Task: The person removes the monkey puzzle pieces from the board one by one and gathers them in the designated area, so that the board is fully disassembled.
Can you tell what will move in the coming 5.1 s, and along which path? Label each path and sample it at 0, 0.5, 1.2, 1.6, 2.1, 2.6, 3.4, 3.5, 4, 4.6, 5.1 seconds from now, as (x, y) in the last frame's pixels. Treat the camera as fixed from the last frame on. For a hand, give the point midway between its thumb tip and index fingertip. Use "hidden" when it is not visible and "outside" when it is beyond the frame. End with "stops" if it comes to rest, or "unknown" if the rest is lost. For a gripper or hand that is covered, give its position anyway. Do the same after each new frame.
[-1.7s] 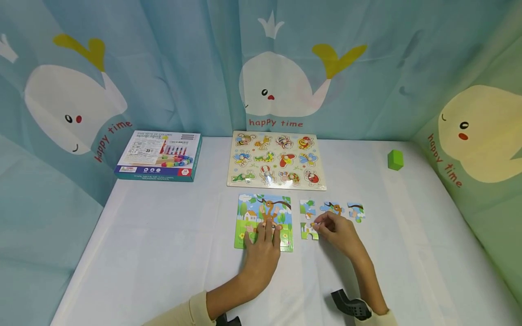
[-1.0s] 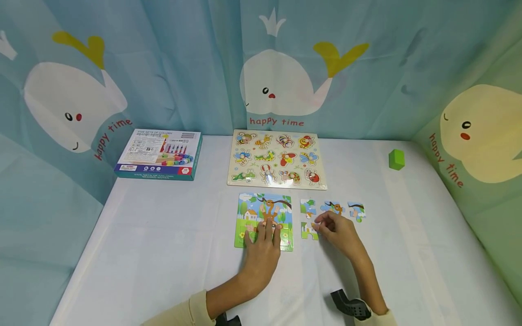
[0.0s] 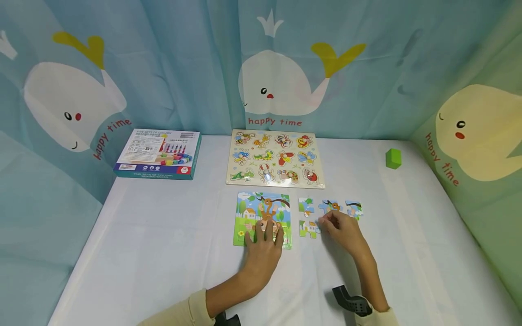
jigsaw piece with monkey's arm and face: (263, 217) (263, 217) (263, 217) (265, 219) (265, 218) (264, 218) (264, 218) (264, 219) (264, 217) (264, 212) (271, 203)
right hand: (332, 222) (305, 202) (270, 205) (269, 205) (270, 206) (270, 205) (271, 206) (271, 207) (272, 206) (273, 198) (283, 192)

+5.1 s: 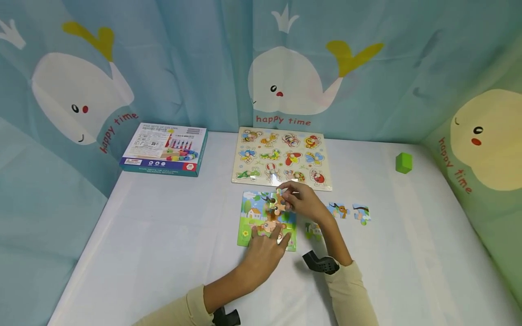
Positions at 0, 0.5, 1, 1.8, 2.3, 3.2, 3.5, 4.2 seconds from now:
jigsaw piece with monkey's arm and face: (277, 204) (317, 214) (341, 232) stops
right hand: (290, 193) (330, 202) (357, 223) (356, 228) (357, 228) (345, 217) (308, 212) (288, 215)

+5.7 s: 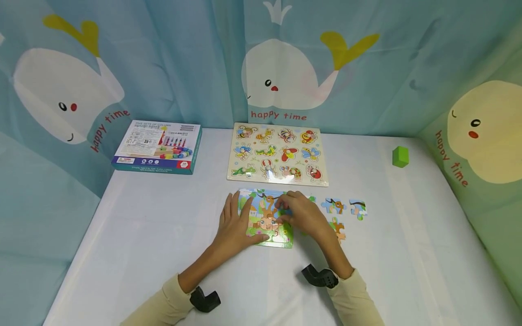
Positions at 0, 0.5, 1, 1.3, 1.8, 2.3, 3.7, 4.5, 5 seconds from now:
jigsaw piece with monkey's eye and tree: (281, 217) (279, 216) (279, 215) (279, 217) (279, 215) (280, 212) (360, 230) stops
right hand: (287, 216) (288, 217) (288, 216) (289, 217) (291, 215) (291, 206) (377, 223) (381, 227) (378, 216)

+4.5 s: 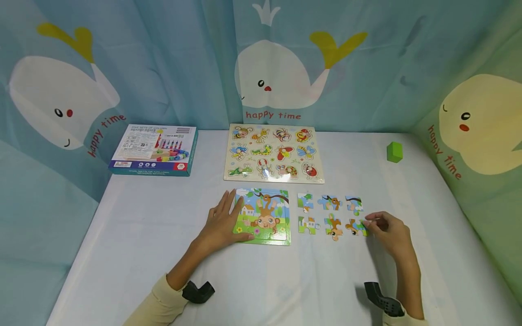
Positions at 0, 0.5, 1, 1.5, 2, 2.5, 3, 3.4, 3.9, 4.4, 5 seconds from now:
green corner jigsaw piece with flowers: (244, 230) (244, 230) (244, 230) (244, 230) (244, 230) (242, 230) (243, 229) (243, 227) (243, 218) (255, 205) (299, 225)
left hand: (258, 217) (264, 219) (289, 252) stops
right hand: (377, 222) (373, 211) (307, 196) (263, 209) (256, 214) (256, 214) (256, 216) (254, 218) (258, 206) (271, 194) (312, 219)

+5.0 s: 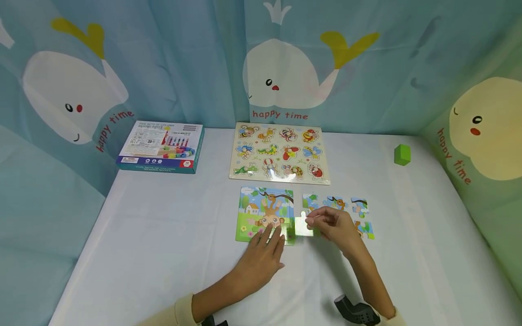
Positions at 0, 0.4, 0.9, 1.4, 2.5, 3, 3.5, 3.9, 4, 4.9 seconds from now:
green corner jigsaw piece with flowers: (304, 225) (313, 250) (313, 253) (315, 252) (313, 252) stops
right hand: (318, 220) (328, 243) (327, 247) (329, 247) (329, 241) (306, 221) (286, 219) (279, 230) stops

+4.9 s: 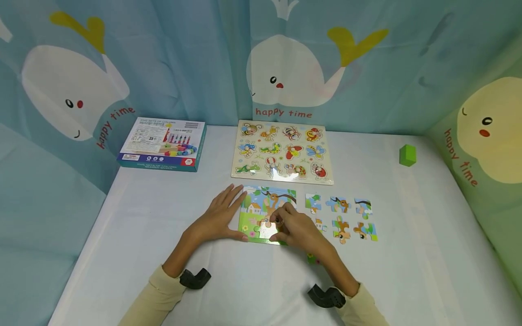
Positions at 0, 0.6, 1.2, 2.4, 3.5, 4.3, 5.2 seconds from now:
green edge jigsaw piece with monkey's chin: (268, 230) (267, 231) (269, 226) (272, 219) (319, 228) (347, 258) (345, 258)
right hand: (281, 231) (282, 231) (286, 230) (284, 225) (340, 222) (367, 255) (368, 260)

